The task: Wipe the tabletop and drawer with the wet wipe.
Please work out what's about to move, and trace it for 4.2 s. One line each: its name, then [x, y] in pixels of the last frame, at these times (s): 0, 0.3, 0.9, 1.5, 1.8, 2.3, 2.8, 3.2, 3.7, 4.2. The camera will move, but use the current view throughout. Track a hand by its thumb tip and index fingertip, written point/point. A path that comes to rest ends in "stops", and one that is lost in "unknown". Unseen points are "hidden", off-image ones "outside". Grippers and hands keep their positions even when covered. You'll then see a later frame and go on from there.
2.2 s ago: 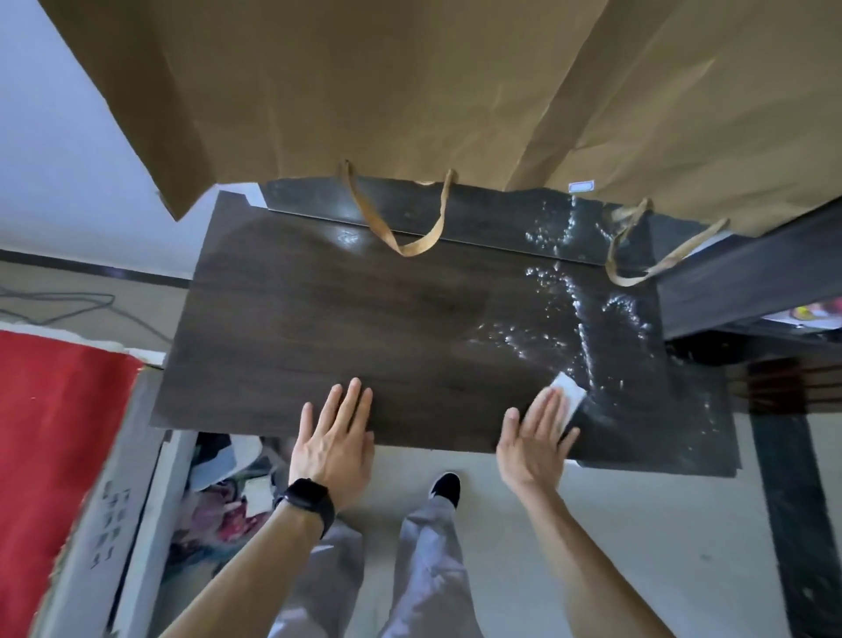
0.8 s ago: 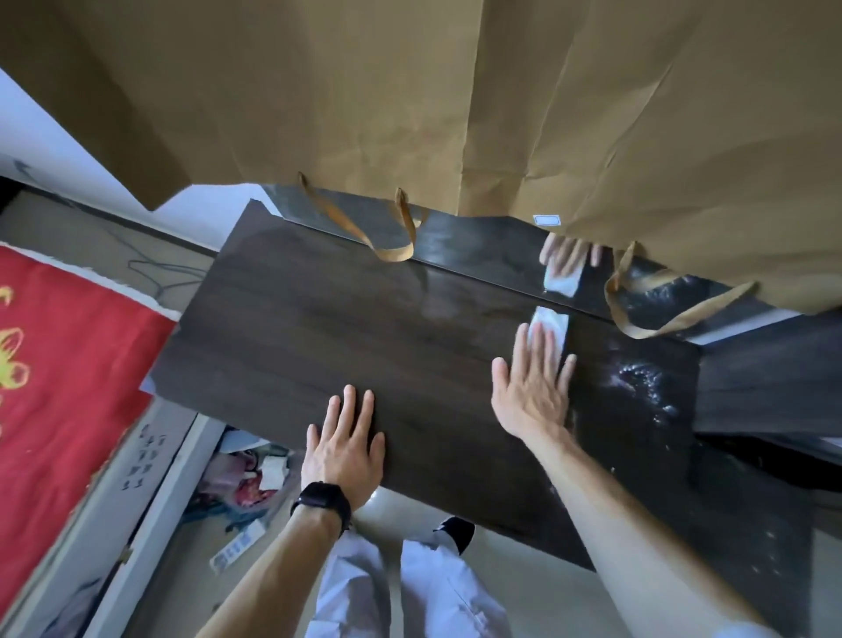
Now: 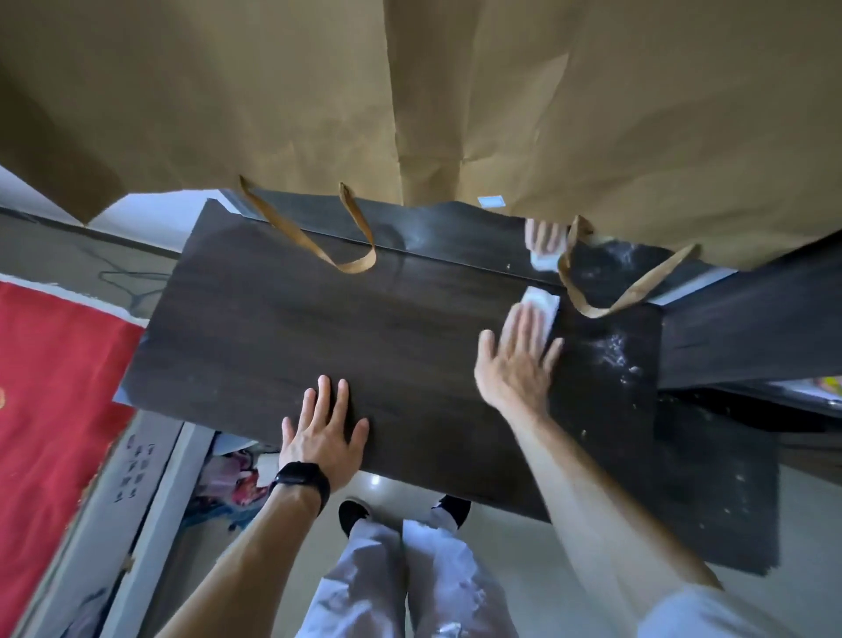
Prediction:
white wet wipe: [538, 312] [488, 352] [542, 430] [586, 475] [474, 415] [554, 378] [654, 312] [656, 379] [622, 416] [662, 321]
left hand: [364, 416]/[341, 379] [360, 418]/[342, 379] [352, 474]/[357, 422] [359, 479]/[362, 428] [392, 473]/[398, 423] [462, 425]/[453, 380] [469, 421]/[453, 377] [466, 423]/[453, 379] [460, 431]/[451, 380] [471, 426]/[451, 377]
right hand: [492, 335]/[524, 310] [457, 388]/[477, 351] [498, 454]/[533, 425] [537, 488]/[577, 464] [436, 458]/[463, 418] [512, 416]/[536, 380] [592, 324]/[644, 318] [592, 374]/[644, 378] [552, 433]/[607, 418] [598, 331]/[651, 326]

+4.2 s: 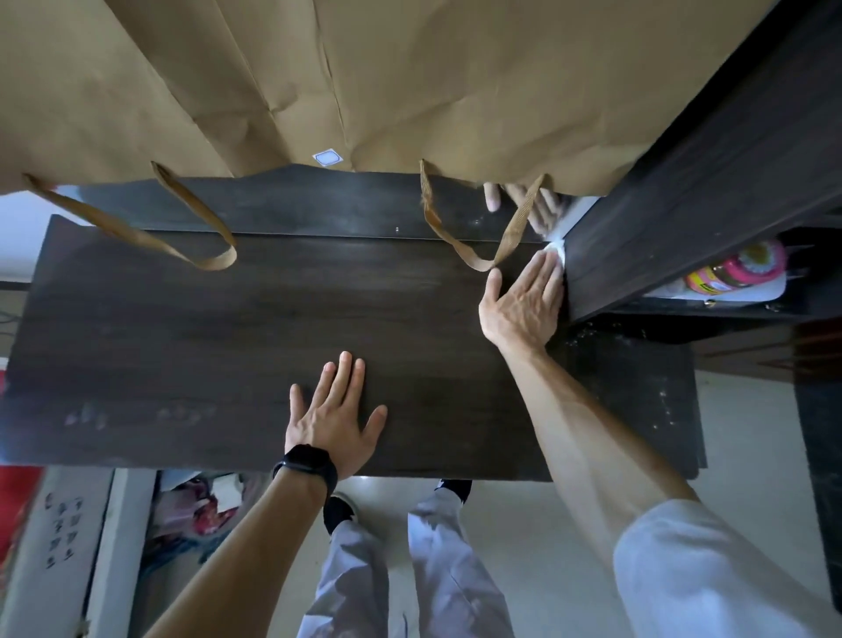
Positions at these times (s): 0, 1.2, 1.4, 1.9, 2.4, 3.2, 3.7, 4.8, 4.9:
white wet wipe: [555, 254] [539, 340] [503, 401] [561, 401] [262, 405] [560, 401] [568, 439] [588, 343] [598, 357]
left hand: [382, 401]/[357, 355] [374, 397]/[355, 359] [368, 409]/[352, 370] [374, 509]/[361, 454] [253, 501]/[231, 461] [418, 494]/[408, 446] [534, 467]/[522, 420] [555, 423]/[540, 381] [553, 424]/[539, 382]
right hand: [497, 277]/[548, 261] [485, 375]/[528, 346] [458, 450]/[493, 407] [510, 436]/[552, 406] [279, 462]/[262, 418] [517, 439]/[552, 405] [579, 467]/[556, 436] [574, 377]/[586, 346] [584, 394]/[595, 362]

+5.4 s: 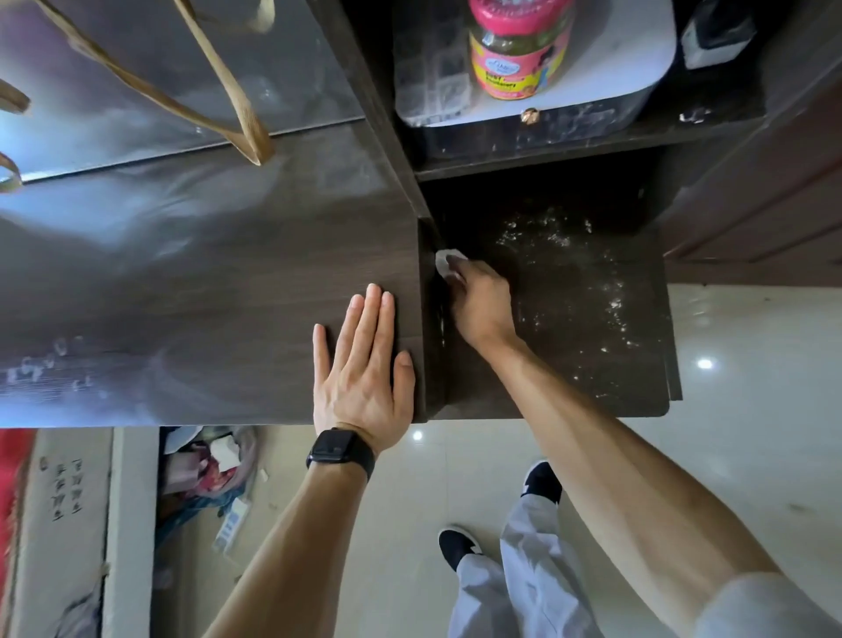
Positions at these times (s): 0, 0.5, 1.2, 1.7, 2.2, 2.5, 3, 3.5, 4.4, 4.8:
white wet wipe: [449, 263] [445, 350] [473, 405] [446, 282] [470, 407] [444, 269] [446, 394] [447, 307] [471, 402] [607, 398]
right hand: [454, 278]/[446, 261] [449, 317]/[452, 318] [489, 382]/[471, 367] [446, 281]/[441, 270] [485, 389]/[479, 383] [448, 263]/[443, 262] [447, 394]/[442, 399] [462, 300]/[454, 289] [485, 413]/[471, 388] [602, 419]/[608, 397]

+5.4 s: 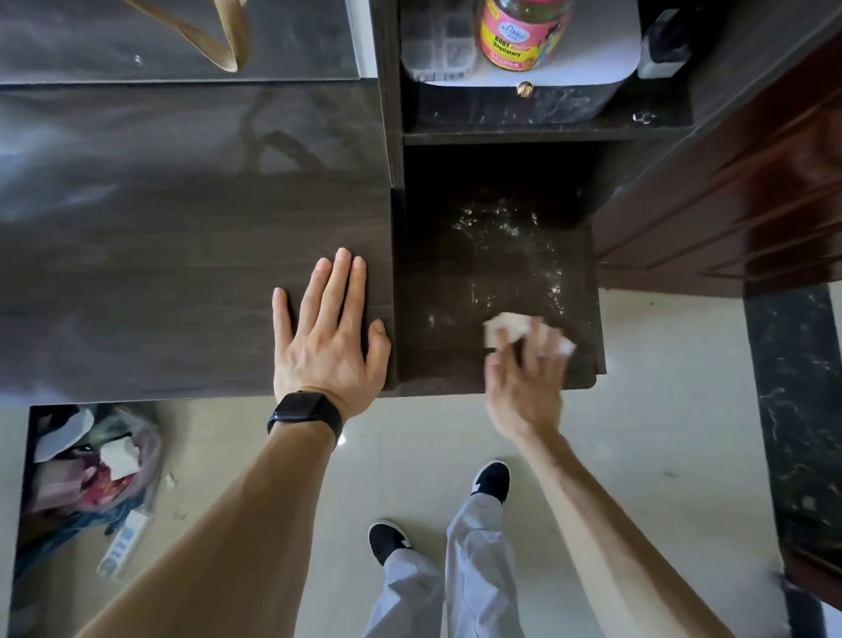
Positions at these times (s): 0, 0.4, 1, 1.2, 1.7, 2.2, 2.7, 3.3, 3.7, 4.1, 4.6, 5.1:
white wet wipe: [525, 333] [560, 316] [556, 303] [454, 291] [496, 270] [538, 210] [448, 265] [460, 248] [547, 212] [544, 229] [577, 274] [551, 257]
left hand: [372, 320]/[351, 260] [373, 319]/[352, 260] [371, 321]/[351, 262] [376, 319]/[355, 258] [392, 304]/[356, 249] [391, 309]/[354, 251] stops
right hand: [500, 356]/[507, 333] [535, 337]/[549, 309] [522, 327]/[543, 298] [437, 329]/[435, 289] [469, 308]/[483, 265] [504, 233]/[524, 205] [428, 300]/[436, 260] [435, 283]/[447, 241] [512, 233]/[550, 209] [494, 249]/[538, 232] [531, 291]/[583, 273] [506, 281]/[545, 250]

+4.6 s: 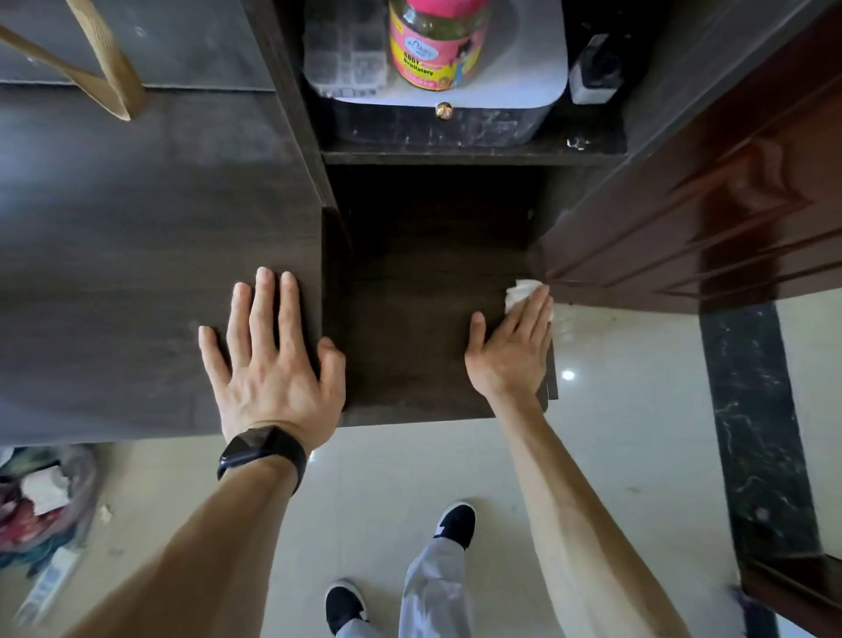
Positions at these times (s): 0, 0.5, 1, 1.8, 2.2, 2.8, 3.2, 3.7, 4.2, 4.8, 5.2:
white wet wipe: [528, 299] [501, 280] [491, 212] [381, 253] [429, 203] [386, 179] [502, 176] [480, 332] [434, 304] [407, 377] [536, 333]
right hand: [480, 315]/[534, 297] [454, 305]/[496, 273] [449, 227]/[494, 207] [368, 293]/[377, 247] [396, 234]/[422, 197] [381, 205]/[399, 182] [462, 191]/[511, 188] [459, 354]/[497, 335] [394, 322]/[404, 282] [372, 408]/[379, 361] [499, 343]/[532, 314]

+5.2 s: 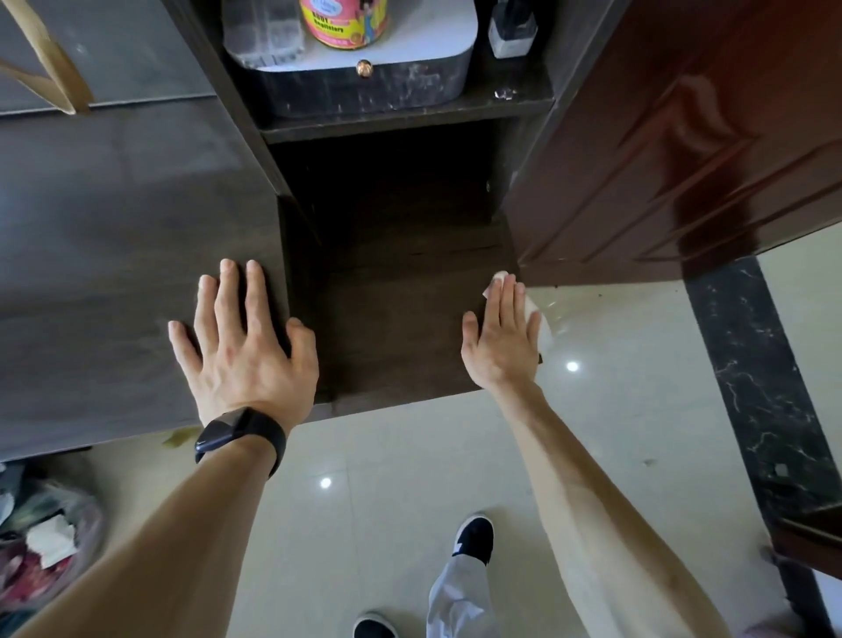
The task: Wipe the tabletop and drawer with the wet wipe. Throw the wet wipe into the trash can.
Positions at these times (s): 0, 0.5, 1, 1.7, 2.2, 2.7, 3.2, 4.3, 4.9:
white wet wipe: [510, 297] [518, 300] [513, 319] [496, 322] [431, 385] [523, 367] outside hidden outside
left hand: [290, 321]/[245, 267] [290, 321]/[245, 265] [292, 321]/[247, 264] [291, 321]/[247, 265] [288, 324]/[246, 266] [291, 324]/[251, 272] [365, 470]/[369, 401] unknown
right hand: [476, 312]/[504, 280] [482, 321]/[512, 286] [488, 350]/[516, 311] [457, 336]/[472, 300] [403, 420]/[398, 373] [525, 410]/[519, 369] outside unknown

